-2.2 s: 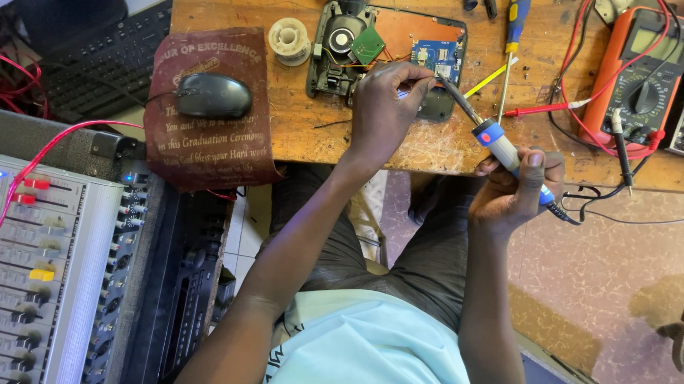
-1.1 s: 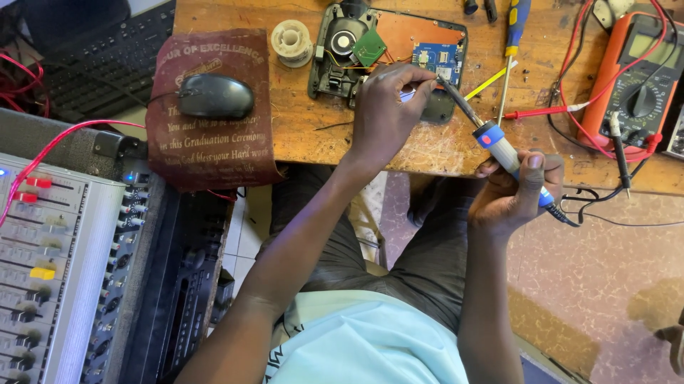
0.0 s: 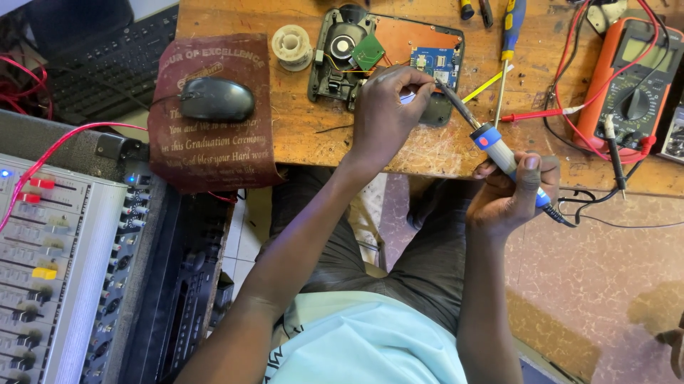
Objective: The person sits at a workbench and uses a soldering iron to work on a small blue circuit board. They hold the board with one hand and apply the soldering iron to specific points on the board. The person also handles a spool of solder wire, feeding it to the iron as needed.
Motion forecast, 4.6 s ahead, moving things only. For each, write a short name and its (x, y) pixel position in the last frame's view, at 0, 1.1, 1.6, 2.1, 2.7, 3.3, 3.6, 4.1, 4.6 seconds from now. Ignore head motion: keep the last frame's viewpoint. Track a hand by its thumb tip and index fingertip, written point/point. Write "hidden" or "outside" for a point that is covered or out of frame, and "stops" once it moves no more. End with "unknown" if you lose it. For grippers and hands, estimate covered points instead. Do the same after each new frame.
blue and grey soldering iron: (495, 146) (495, 147) (505, 150) (514, 162) (508, 192) (505, 191) (488, 191) (455, 213) (445, 223)
small blue circuit board: (435, 66) (435, 66) (435, 66) (433, 72) (435, 81) (437, 76) (441, 79) stops
left hand: (430, 88)/(430, 82) (429, 87)/(429, 82) (432, 100)/(434, 92) (433, 125)/(433, 121) (431, 139)/(423, 133) (433, 139)/(431, 130) (432, 132)/(427, 132) (443, 135)/(437, 134) (440, 136)/(434, 135)
right hand: (533, 159)/(521, 165) (534, 161)/(521, 169) (547, 163)/(530, 170) (555, 175)/(539, 184) (543, 208)/(532, 213) (509, 206)/(527, 215) (483, 193)/(502, 209) (451, 218)/(459, 237) (437, 226)/(447, 240)

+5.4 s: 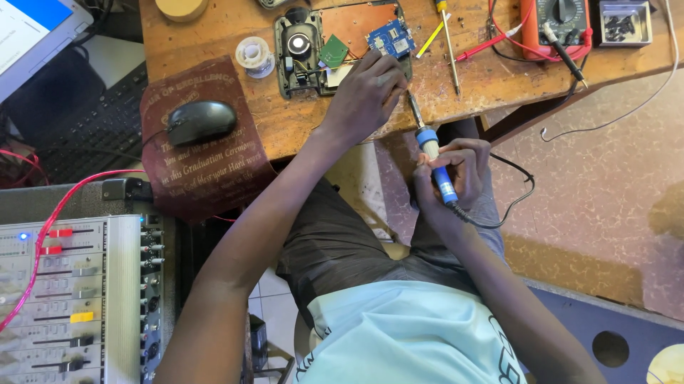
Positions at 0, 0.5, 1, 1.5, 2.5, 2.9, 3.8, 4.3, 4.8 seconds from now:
blue and grey soldering iron: (431, 148) (432, 146) (437, 143) (432, 143) (435, 142) (432, 142) (439, 142) (440, 139) (457, 131)
left hand: (406, 87)/(402, 87) (405, 86)/(400, 86) (402, 87)/(402, 85) (402, 85)/(400, 87) (402, 84)/(402, 85) (403, 85)/(403, 83) (401, 86)/(401, 84) (401, 85)/(402, 82) (399, 74)/(399, 76)
right hand: (428, 160)/(437, 166) (427, 154)/(437, 163) (434, 151)/(444, 160) (429, 154)/(438, 160) (432, 152)/(444, 163) (430, 149)/(439, 162) (432, 149)/(444, 160) (434, 145)/(446, 157) (456, 136)/(466, 151)

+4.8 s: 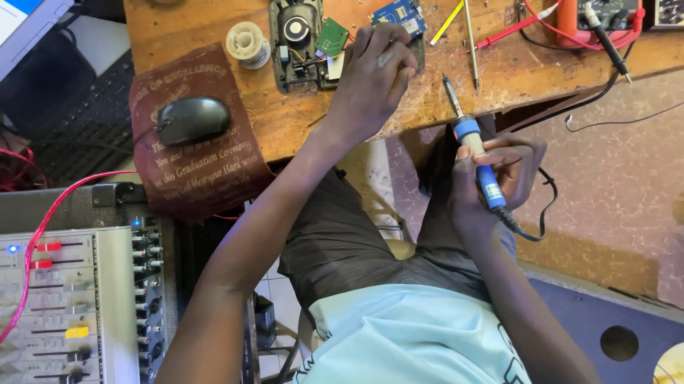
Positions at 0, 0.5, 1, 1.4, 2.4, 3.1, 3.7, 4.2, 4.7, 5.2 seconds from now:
blue and grey soldering iron: (472, 141) (464, 142) (454, 144) (451, 143) (456, 146) (453, 147) (450, 146) (458, 145) (454, 145) (448, 144)
left hand: (409, 68)/(408, 70) (407, 69)/(411, 73) (404, 74)/(412, 76) (407, 74)/(411, 77) (403, 74)/(412, 71) (396, 74)/(417, 57) (412, 74)/(419, 64) (412, 76)/(419, 62) (407, 71)/(410, 75) (405, 70)/(407, 78)
right hand: (472, 147)/(482, 165) (460, 145)/(472, 162) (453, 151)/(464, 166) (451, 151)/(460, 167) (453, 157)/(464, 169) (450, 155)/(462, 170) (448, 154)/(459, 170) (453, 149)/(466, 168) (453, 153)/(463, 169) (446, 150)/(458, 168)

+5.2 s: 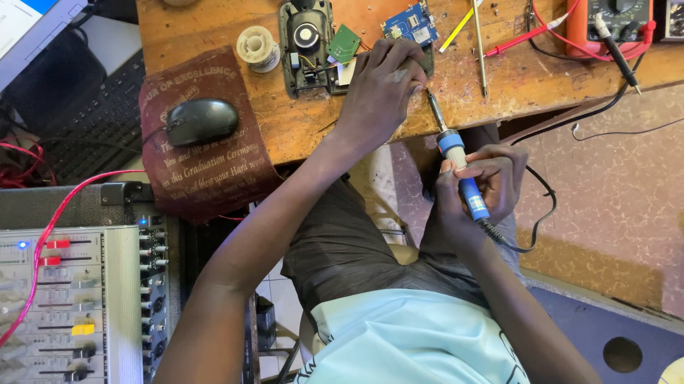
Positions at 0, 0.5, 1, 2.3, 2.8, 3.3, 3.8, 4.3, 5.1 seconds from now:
blue and grey soldering iron: (455, 154) (495, 137) (505, 84) outside outside outside stops
short thin orange wire: (425, 86) (421, 82) hidden hidden hidden hidden (680, 33) (554, 21) (419, 58)
left hand: (414, 78)/(416, 86) (407, 75)/(413, 75) (419, 71)/(411, 72) (626, 51)/(646, 28) (621, 52)/(637, 33) (639, 33)/(663, 13) (670, 34)/(660, 36) (543, 16)/(561, 1) (410, 61)/(414, 57)
right hand: (453, 159)/(465, 178) (497, 145)/(511, 165) (496, 89)/(517, 104) outside outside (661, 25)/(667, 28) outside (560, 41)/(564, 31) (421, 61)/(422, 59)

